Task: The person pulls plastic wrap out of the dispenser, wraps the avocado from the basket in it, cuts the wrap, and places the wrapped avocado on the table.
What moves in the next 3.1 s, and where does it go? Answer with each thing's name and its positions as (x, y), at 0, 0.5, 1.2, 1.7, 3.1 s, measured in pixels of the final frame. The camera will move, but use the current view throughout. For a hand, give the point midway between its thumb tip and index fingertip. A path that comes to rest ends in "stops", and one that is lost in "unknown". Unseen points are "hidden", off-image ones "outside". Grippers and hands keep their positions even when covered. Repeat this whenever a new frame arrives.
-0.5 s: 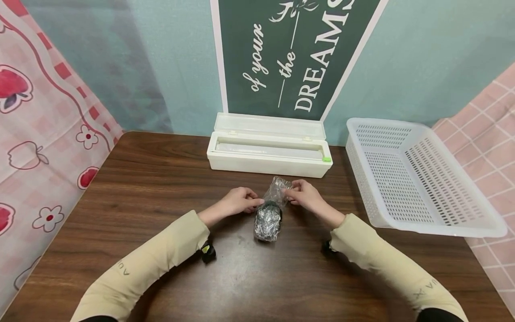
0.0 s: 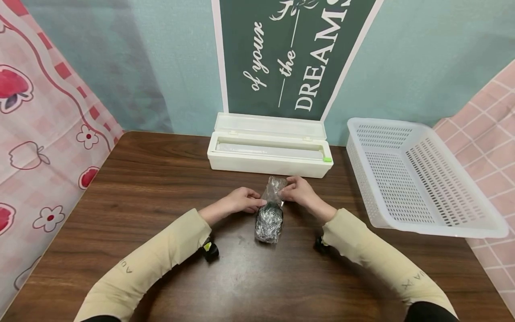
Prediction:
left hand: (267, 201) (271, 201) (271, 194) (269, 188) (269, 184)
right hand: (289, 187) (284, 187) (282, 186) (277, 189) (273, 186)

